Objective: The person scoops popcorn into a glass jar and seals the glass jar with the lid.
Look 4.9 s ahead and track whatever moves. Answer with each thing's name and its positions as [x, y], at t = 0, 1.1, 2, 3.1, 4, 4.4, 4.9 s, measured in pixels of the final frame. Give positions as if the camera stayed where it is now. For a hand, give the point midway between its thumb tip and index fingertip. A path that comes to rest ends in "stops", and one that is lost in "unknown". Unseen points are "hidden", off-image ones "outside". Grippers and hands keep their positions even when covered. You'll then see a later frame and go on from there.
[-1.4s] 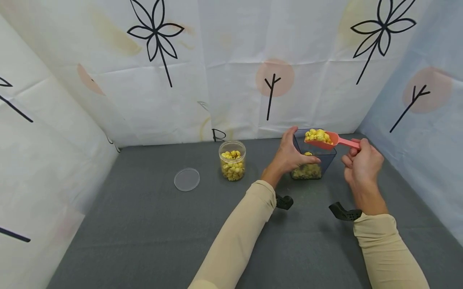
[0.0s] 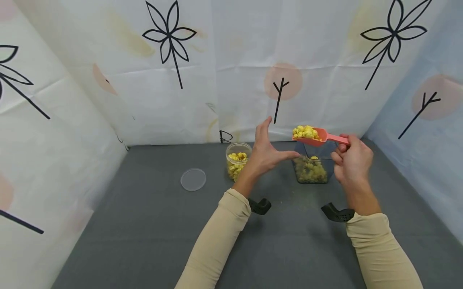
pink plastic scoop: [320, 136] [279, 134] [263, 141] [257, 145] [251, 145] [261, 137] [300, 127]
scoopful of yellow popcorn: [306, 132] [268, 131] [255, 141] [248, 147] [237, 154] hidden hidden
left hand: [285, 133] [245, 137] [240, 142] stops
right hand: [346, 134] [303, 129] [286, 134] [276, 134] [262, 137] [280, 129] [326, 121]

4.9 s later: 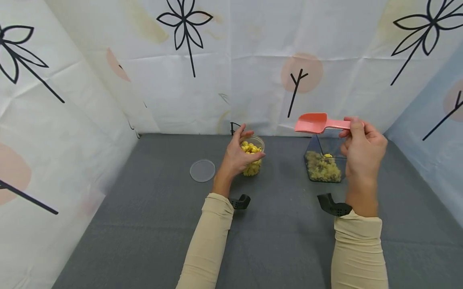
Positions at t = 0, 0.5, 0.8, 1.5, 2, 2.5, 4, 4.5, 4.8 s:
pink plastic scoop: [322, 123] [349, 134] [346, 143] [335, 155] stops
left hand: [254, 138] [254, 138] [254, 138] [255, 138] [255, 138] [238, 130] [207, 155] [211, 163] [208, 163]
right hand: [349, 118] [377, 126] [373, 133] [364, 137] [348, 125] [294, 129] [248, 145] stops

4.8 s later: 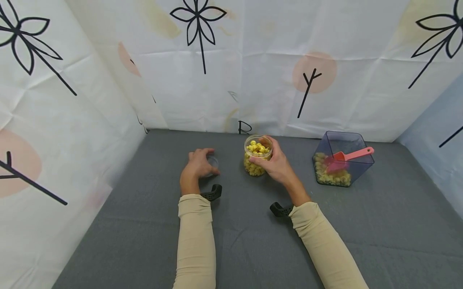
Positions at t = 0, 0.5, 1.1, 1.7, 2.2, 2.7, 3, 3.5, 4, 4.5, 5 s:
round translucent lid: [209, 165] [211, 147] [223, 133] [238, 135] [250, 141] [257, 144] stops
left hand: [215, 161] [214, 141] [220, 126] [235, 133] [247, 145] [259, 147] [262, 147] [260, 144] stops

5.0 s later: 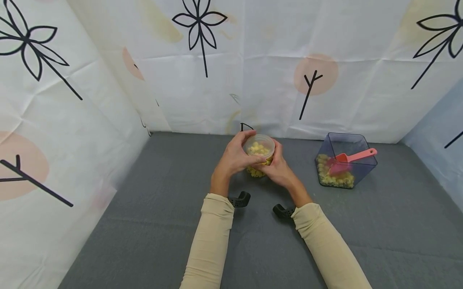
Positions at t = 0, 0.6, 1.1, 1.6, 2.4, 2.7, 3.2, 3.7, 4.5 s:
left hand: [260, 145] [257, 139] [246, 142] [259, 153] stops
right hand: [262, 151] [264, 150] [275, 138] [257, 143] [256, 145] [256, 146] [259, 143] stops

